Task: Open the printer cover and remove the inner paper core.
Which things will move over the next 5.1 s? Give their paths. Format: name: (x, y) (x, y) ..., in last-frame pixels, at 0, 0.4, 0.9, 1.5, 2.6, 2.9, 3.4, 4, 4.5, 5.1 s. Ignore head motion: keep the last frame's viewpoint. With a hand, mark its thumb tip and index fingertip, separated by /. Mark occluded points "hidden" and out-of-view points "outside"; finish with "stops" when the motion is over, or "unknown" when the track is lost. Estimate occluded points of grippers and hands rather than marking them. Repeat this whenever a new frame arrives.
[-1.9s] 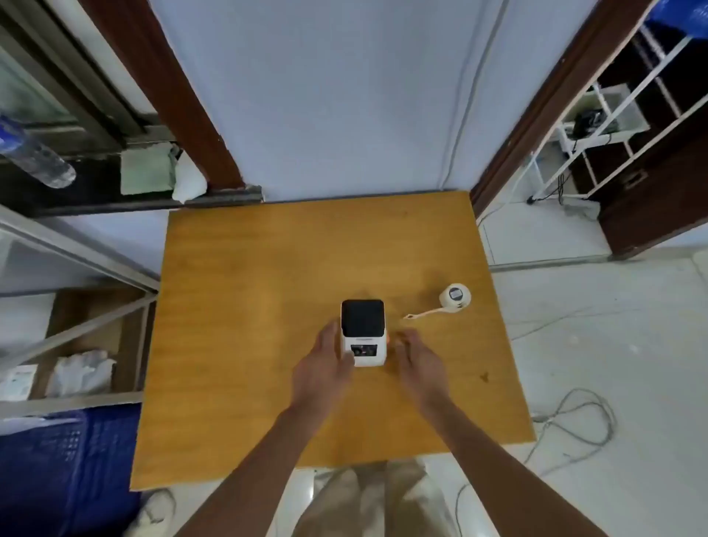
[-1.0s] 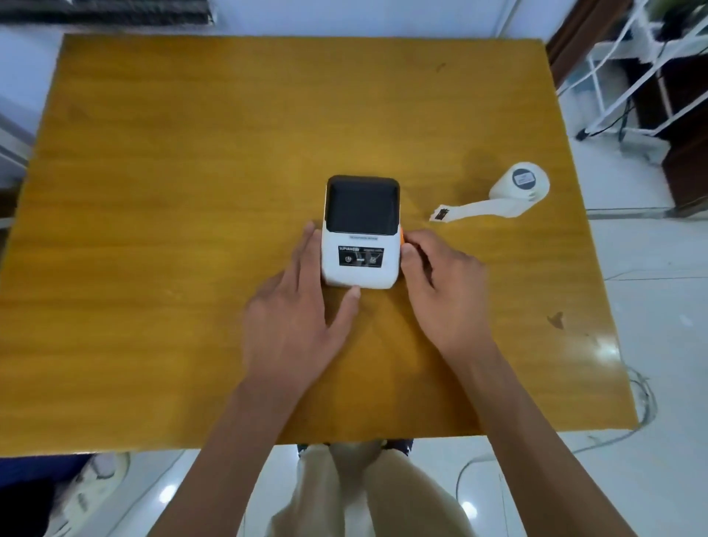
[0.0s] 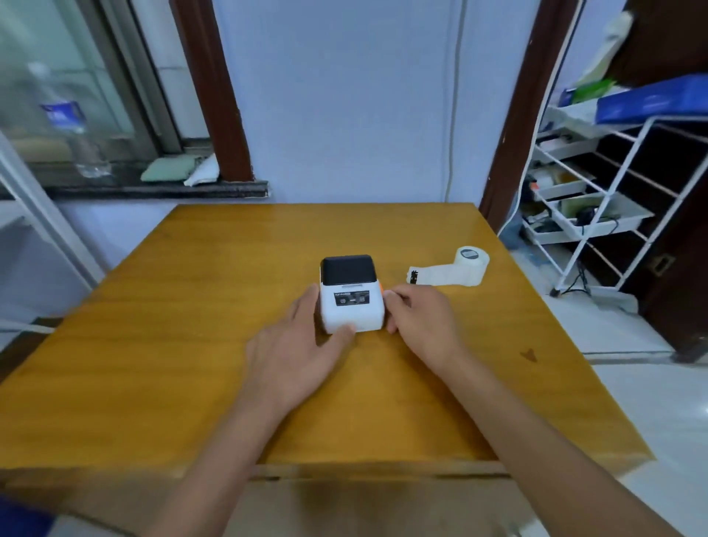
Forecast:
white label printer with black cover: (351, 293) (351, 293) (351, 293) (357, 297) (361, 300) (361, 302) (359, 312) (361, 302) stops
left hand: (350, 316)/(316, 274) (356, 312)/(333, 283) (357, 326)/(327, 284) (340, 308)/(326, 285) (350, 320)/(329, 291) (347, 319)/(332, 295) (332, 307)/(318, 293) (336, 307)/(323, 301) (331, 311)/(345, 294) (328, 311)/(342, 297)
right hand: (389, 292)/(386, 320) (398, 294)/(390, 311) (402, 295)/(394, 314) (395, 302)/(387, 310) (400, 301)/(379, 282) (404, 298)/(390, 320) (383, 300)/(381, 307) (387, 244)/(387, 317) (365, 288)/(365, 293) (365, 296)/(362, 302)

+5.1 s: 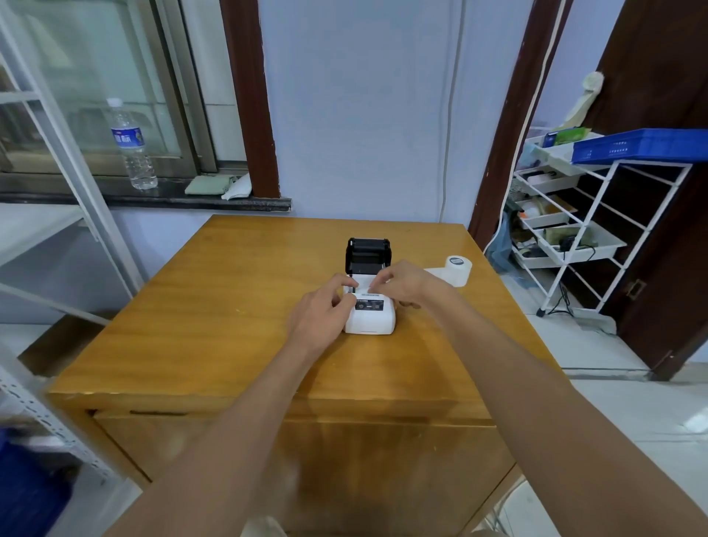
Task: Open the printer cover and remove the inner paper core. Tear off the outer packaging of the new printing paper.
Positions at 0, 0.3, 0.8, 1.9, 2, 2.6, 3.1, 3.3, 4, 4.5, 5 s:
small white paper core: (364, 288) (365, 287) (419, 277) (433, 300) stops
white roll of printing paper: (457, 270) (457, 270) (457, 270) (457, 270) (457, 270) (457, 270) (454, 266) (451, 263) (447, 298) (374, 404) (392, 458)
left hand: (347, 295)/(357, 287) (347, 295)/(357, 288) (347, 293)/(353, 287) (350, 291)/(351, 294) (350, 291)/(351, 294) (352, 291)/(356, 295) (350, 290)/(352, 294) (350, 288)/(352, 294) (376, 314)/(370, 320) (388, 405)/(379, 409) (409, 468)/(375, 450)
right hand: (374, 288)/(371, 293) (367, 287)/(369, 286) (427, 280)/(430, 278) (425, 309)/(431, 311) (426, 309)/(432, 313) (470, 292)/(480, 286) (437, 272)/(465, 274) (436, 267)/(457, 276) (420, 307)/(437, 310) (363, 414)/(372, 382) (407, 395)/(428, 422)

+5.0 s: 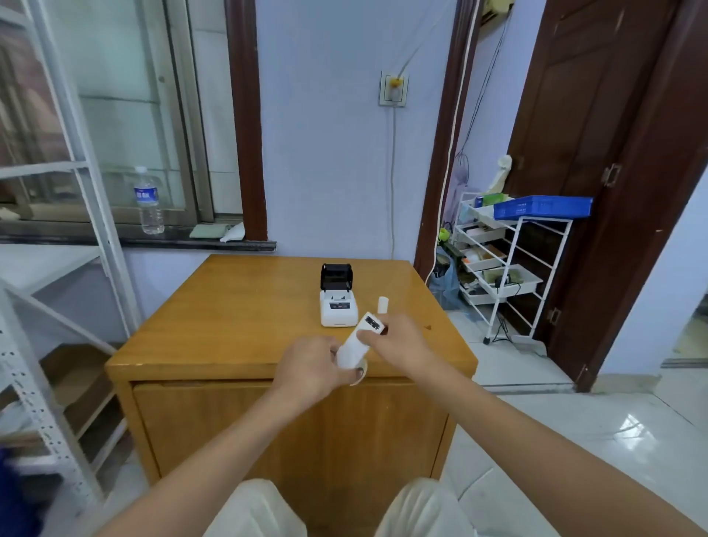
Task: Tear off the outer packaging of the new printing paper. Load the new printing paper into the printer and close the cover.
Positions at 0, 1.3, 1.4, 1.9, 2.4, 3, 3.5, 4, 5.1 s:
white roll of printing paper: (352, 357) (345, 324) (348, 320) (357, 294) (338, 282) (340, 293) stops
left hand: (363, 372)/(343, 365) (347, 320)/(347, 327) (350, 315)/(349, 326) (326, 294)/(326, 297) (333, 298)/(334, 297) (335, 302)/(329, 299) (337, 303)/(327, 295) (338, 303)/(325, 291) (339, 302)/(323, 281)
right hand: (361, 333)/(372, 343) (332, 347)/(352, 323) (338, 334)/(356, 320) (353, 303)/(367, 305) (340, 290)/(344, 282) (343, 294)/(347, 293) (340, 295)/(337, 290) (340, 291)/(337, 286) (353, 288)/(346, 277)

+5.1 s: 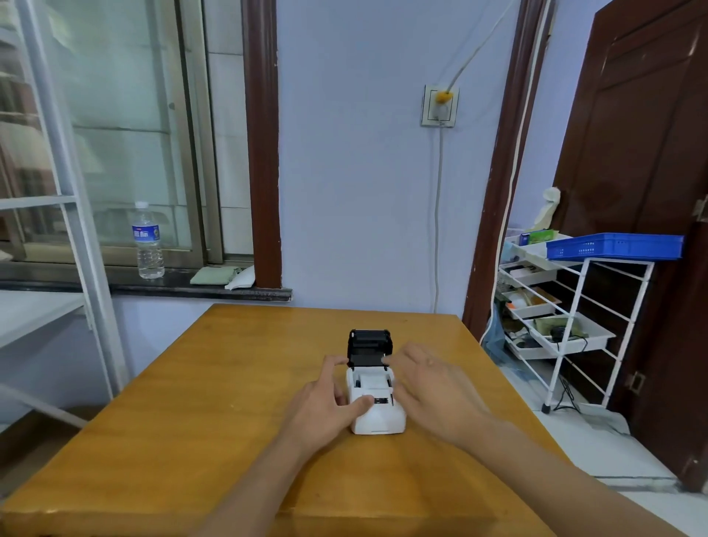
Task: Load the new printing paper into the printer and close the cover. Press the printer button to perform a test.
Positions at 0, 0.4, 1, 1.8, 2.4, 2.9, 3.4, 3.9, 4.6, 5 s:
left hand: (373, 397)/(350, 360) (374, 396)/(341, 353) (375, 396)/(340, 351) (375, 399)/(352, 359) (369, 393)/(354, 371) (358, 395)/(349, 387) (363, 392)/(349, 384) (362, 394)/(349, 385) (363, 396)/(350, 387) (363, 403)/(349, 391)
right hand: (395, 377)/(383, 356) (386, 343)/(377, 310) (388, 362)/(377, 350) (382, 377)/(388, 373) (395, 375)/(387, 370) (386, 397)/(394, 364) (391, 394)/(392, 361) (390, 394)/(396, 367) (389, 397)/(388, 385) (394, 397)/(390, 390)

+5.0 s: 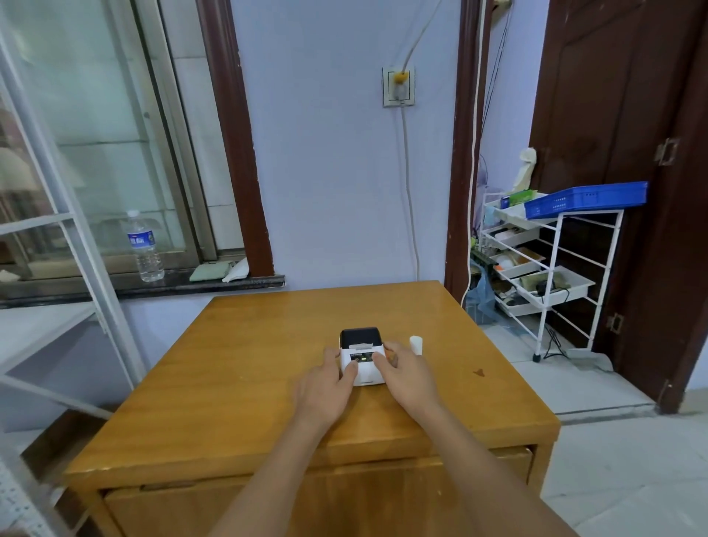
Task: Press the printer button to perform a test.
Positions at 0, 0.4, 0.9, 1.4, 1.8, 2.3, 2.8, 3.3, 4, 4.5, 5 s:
left hand: (351, 358)/(339, 351) (350, 360)/(340, 353) (353, 362)/(340, 354) (353, 363)/(341, 354) (353, 364)/(341, 356) (355, 365)/(340, 357) (356, 367)/(340, 356) (357, 367)/(341, 356) (357, 368)/(342, 357) (354, 367)/(342, 366) (356, 367)/(344, 364)
right hand: (377, 351)/(375, 347) (377, 351)/(376, 344) (377, 351)/(377, 345) (378, 352)/(378, 346) (378, 352)/(378, 346) (371, 352)/(380, 351) (373, 354)/(380, 364) stops

